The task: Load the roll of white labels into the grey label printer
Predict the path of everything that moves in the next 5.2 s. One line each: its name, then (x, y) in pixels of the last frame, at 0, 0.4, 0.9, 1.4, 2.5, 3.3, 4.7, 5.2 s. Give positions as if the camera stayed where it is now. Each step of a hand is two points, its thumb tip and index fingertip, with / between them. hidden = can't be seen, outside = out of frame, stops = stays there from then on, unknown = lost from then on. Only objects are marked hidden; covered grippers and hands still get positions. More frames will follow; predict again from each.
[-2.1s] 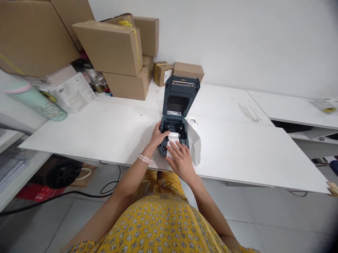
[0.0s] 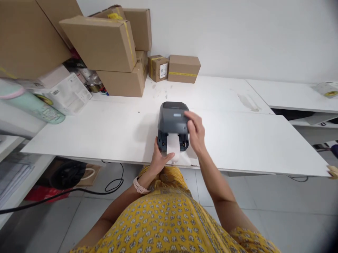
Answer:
grey label printer: (173, 128) (174, 129) (174, 127) (174, 129) (174, 125) (173, 118) stops
small narrow white paper roll: (173, 142) (175, 154) (175, 154) (174, 154) (172, 130) stops
left hand: (174, 152)/(158, 136) (165, 138)/(159, 132) (168, 137)/(162, 131) (175, 151)/(174, 161) (156, 129)/(159, 123) (167, 127)/(160, 116) stops
right hand: (190, 120)/(184, 113) (182, 137)/(194, 127) (183, 137)/(190, 129) (184, 137)/(188, 129) (188, 134)/(187, 121) (182, 91)/(181, 77) (184, 100)/(189, 85) (178, 114)/(182, 104)

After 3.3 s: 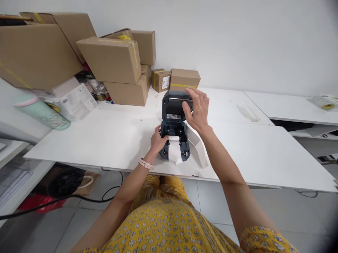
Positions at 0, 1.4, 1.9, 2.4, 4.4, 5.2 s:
small narrow white paper roll: (174, 140) (174, 140) (174, 140) (174, 140) hidden (211, 141)
right hand: (183, 104)/(183, 91) (185, 112)/(190, 99) (180, 125)/(184, 116) (178, 126)/(182, 118) unknown

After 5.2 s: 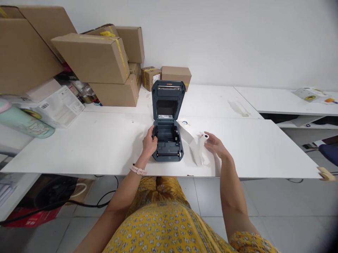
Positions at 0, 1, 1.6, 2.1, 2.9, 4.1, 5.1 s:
grey label printer: (167, 127) (167, 128) (167, 123) (166, 125) (167, 126) (166, 137) (168, 137)
large wide white label roll: (184, 127) (189, 121) (164, 132) (164, 135) (165, 135) (166, 148) (166, 148)
left hand: (155, 138)/(154, 126) (154, 138)/(153, 125) (154, 139)/(153, 125) (155, 138)/(154, 126) (155, 137)/(153, 127) (147, 143)/(143, 134) (163, 148)/(157, 137)
right hand: (204, 142)/(205, 133) (187, 122)/(187, 115) (163, 140)/(159, 127) (163, 143)/(159, 135) (161, 158)/(158, 146) (184, 123)/(178, 121) (176, 144)/(181, 133)

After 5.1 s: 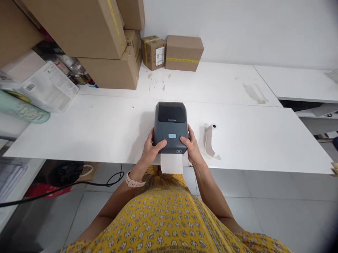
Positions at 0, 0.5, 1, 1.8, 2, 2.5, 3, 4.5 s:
grey label printer: (171, 128) (170, 130) (171, 130) (171, 131) (171, 129) (171, 119) (171, 112) (171, 116)
large wide white label roll: (172, 163) (172, 165) (172, 166) (171, 166) (171, 166) (171, 166) (168, 127) (192, 119)
left hand: (166, 140)/(159, 127) (162, 161)/(161, 164) (173, 166)/(166, 173) (156, 144)/(153, 132) (153, 143)/(152, 132) (157, 120)/(150, 108) (160, 129)/(155, 113) (159, 129)/(154, 113)
right hand: (181, 136)/(187, 123) (181, 136)/(186, 124) (182, 136)/(188, 123) (185, 142)/(182, 130) (188, 143)/(186, 128) (201, 80)/(198, 62) (165, 117)/(164, 105) (212, 117)/(211, 106)

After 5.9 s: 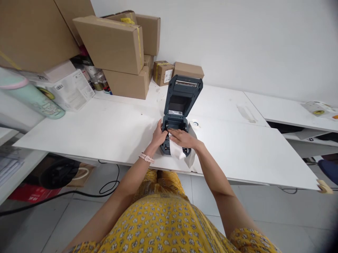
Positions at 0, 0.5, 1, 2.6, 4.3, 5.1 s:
grey label printer: (177, 122) (177, 121) (176, 121) (177, 122) (178, 133) (178, 133)
small narrow white paper roll: (174, 138) (174, 136) (175, 135) (176, 136) (178, 159) (178, 159)
left hand: (166, 132)/(161, 119) (167, 132)/(161, 120) (170, 130)/(164, 120) (172, 130)/(164, 119) (171, 141)/(166, 133) (182, 155)/(179, 164)
right hand: (170, 138)/(166, 130) (172, 143)/(169, 136) (172, 147)/(169, 141) (172, 152)/(169, 145) (185, 146)/(193, 134) (187, 144)/(187, 133)

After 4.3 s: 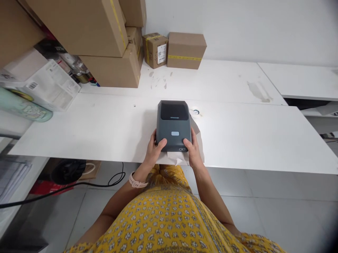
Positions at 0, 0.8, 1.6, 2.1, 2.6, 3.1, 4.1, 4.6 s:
grey label printer: (174, 126) (173, 128) (172, 126) (170, 125) (172, 114) stops
small narrow white paper roll: (176, 156) (175, 156) (172, 130) (172, 130) (172, 130) (171, 128) (213, 135) (213, 135)
left hand: (165, 138)/(160, 128) (179, 153)/(176, 163) (150, 140)/(155, 143) (151, 114)/(150, 106) (164, 127)/(158, 112) (160, 127)/(156, 110) stops
right hand: (183, 141)/(192, 126) (184, 140)/(183, 128) (175, 140)/(173, 137) (194, 100)/(204, 70) (176, 103)/(167, 97) (173, 128)/(164, 127) (218, 136)/(214, 124) (194, 123)/(192, 109)

